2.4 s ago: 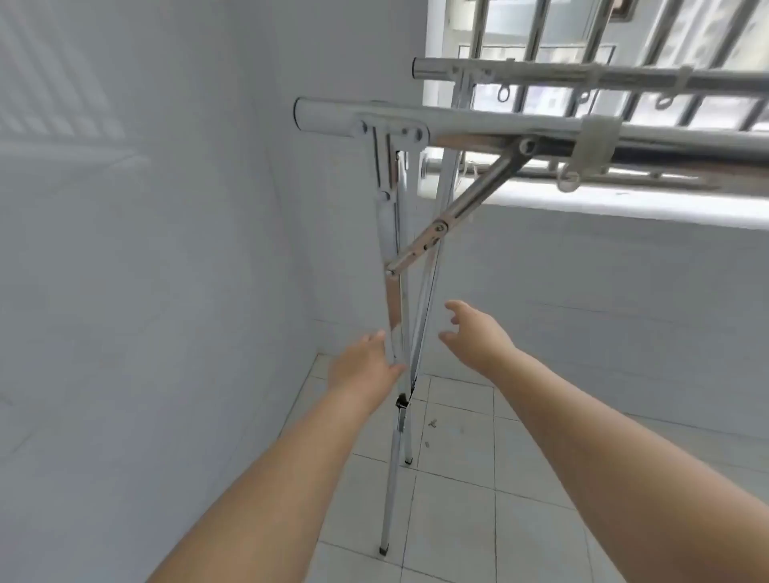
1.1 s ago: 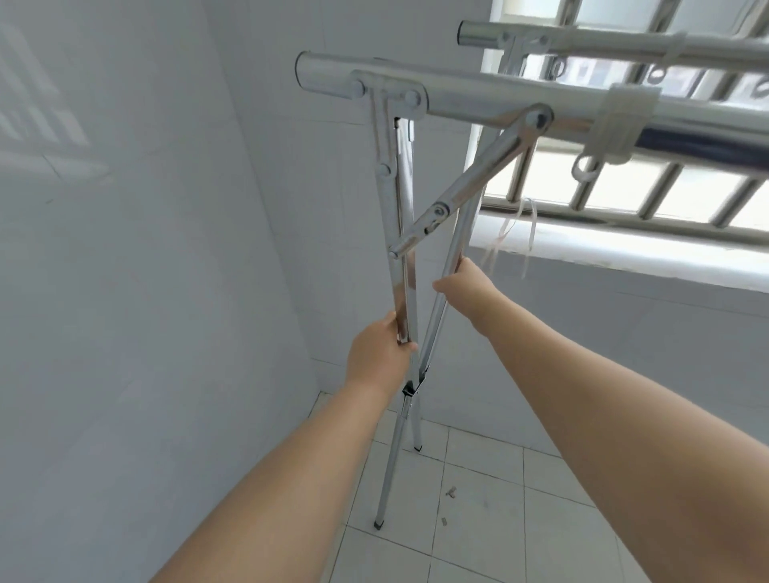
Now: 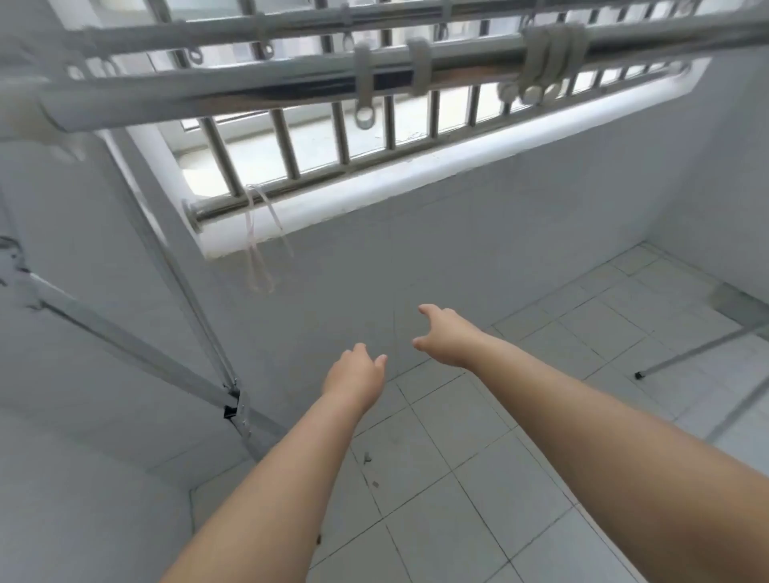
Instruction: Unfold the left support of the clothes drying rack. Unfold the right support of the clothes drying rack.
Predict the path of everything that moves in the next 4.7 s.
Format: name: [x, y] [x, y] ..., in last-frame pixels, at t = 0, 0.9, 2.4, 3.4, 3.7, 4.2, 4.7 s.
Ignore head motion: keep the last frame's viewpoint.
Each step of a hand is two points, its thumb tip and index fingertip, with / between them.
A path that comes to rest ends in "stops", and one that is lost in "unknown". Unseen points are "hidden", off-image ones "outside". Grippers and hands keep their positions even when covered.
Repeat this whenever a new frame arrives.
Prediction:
metal folding clothes drying rack: [384, 72] [384, 72] outside outside outside [768, 19] [768, 7]
left hand: [378, 352]/[360, 349] outside outside outside outside [765, 87]/outside [766, 82]/outside
right hand: [418, 336]/[422, 304] outside outside outside outside outside outside

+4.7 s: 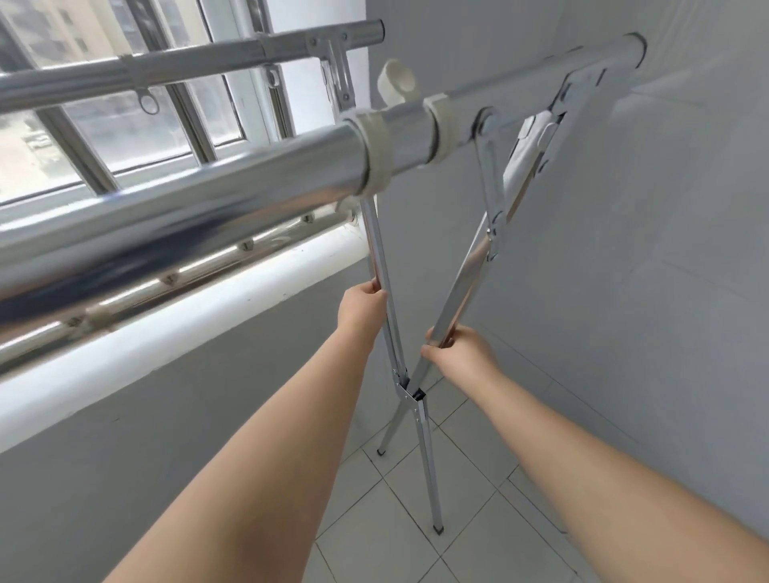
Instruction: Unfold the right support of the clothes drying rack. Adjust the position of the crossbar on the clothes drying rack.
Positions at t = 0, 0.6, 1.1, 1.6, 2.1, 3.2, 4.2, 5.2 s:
metal folding clothes drying rack: [324, 168] [287, 174] [177, 185] [177, 185] [177, 185] outside outside outside
left hand: [383, 299]/[405, 294] [404, 330]/[391, 310] [350, 392]/[329, 363] outside/[136, 534] outside unknown
right hand: [424, 346]/[426, 340] [433, 362]/[439, 349] [396, 433]/[404, 428] outside/[242, 568] outside unknown

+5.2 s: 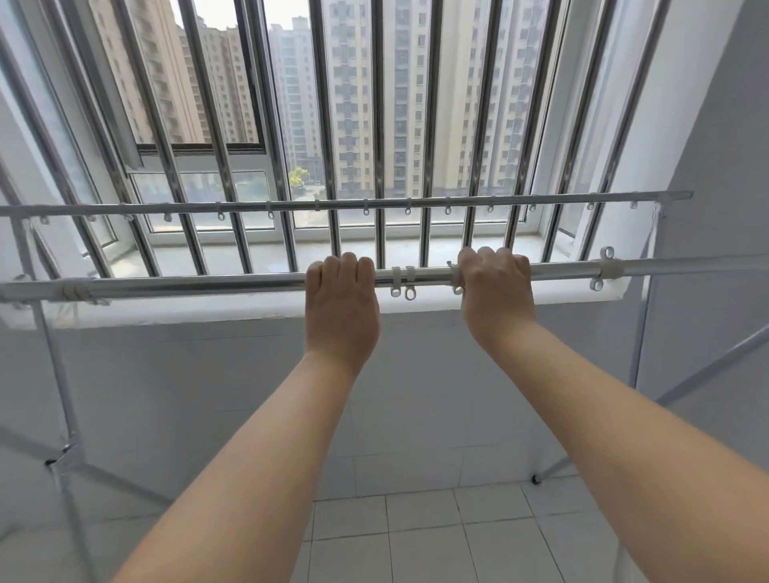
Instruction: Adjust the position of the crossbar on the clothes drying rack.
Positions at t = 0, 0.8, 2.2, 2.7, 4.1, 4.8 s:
metal folding clothes drying rack: [402, 278] [419, 281] [422, 306] [428, 313] [433, 305] [457, 297]
left hand: [350, 295]/[357, 280] [350, 318]/[366, 296] [356, 331]/[362, 324] [356, 341]/[364, 337] [662, 317]/[602, 325] [723, 307]/[660, 309]
right hand: [485, 281]/[469, 274] [505, 300]/[487, 300] [497, 330]/[489, 332] [504, 336]/[488, 316] [764, 323]/[740, 284] outside

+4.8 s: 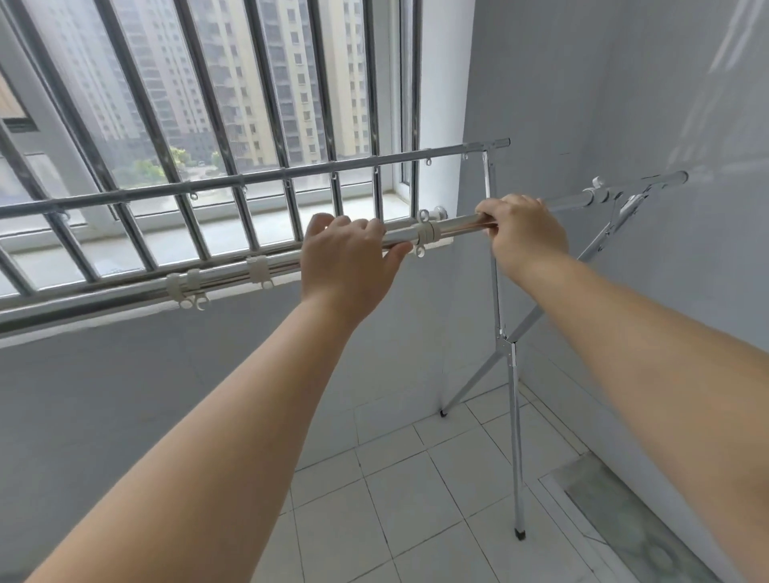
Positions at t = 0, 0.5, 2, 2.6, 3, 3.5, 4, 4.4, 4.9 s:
metal folding clothes drying rack: [258, 269] [269, 264] outside outside outside outside outside outside [63, 297]
left hand: [406, 239]/[370, 250] [406, 239]/[377, 237] outside outside outside outside outside outside outside
right hand: [497, 222]/[480, 218] [507, 225]/[489, 213] outside outside outside outside outside outside [222, 298]/[225, 253]

